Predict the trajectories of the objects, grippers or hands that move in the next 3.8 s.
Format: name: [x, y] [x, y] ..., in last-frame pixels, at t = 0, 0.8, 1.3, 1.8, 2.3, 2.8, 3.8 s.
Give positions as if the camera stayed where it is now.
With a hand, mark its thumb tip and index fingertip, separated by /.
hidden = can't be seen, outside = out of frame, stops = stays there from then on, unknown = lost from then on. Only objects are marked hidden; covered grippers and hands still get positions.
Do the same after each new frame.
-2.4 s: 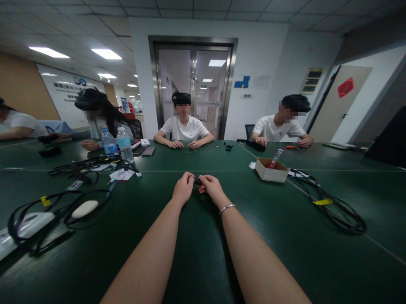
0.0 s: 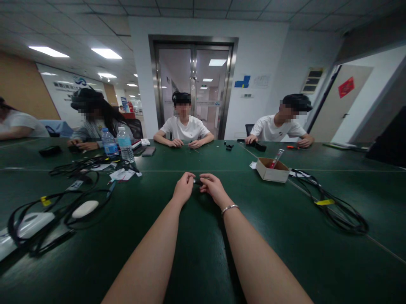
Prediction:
right hand: [200, 179]/[200, 177] [199, 179]/[199, 177] [199, 178]/[198, 180] [199, 181]/[199, 178] [199, 182]/[199, 177] [198, 182]/[198, 178] [194, 188]/[195, 180]

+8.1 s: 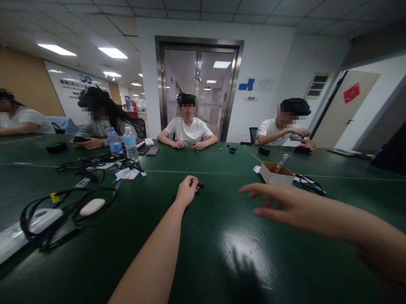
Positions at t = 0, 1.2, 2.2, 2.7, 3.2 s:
right hand: [244, 207]/[234, 192] [200, 180]/[200, 176] [200, 181]/[200, 176] [199, 180]/[199, 176] [199, 177]/[201, 179]

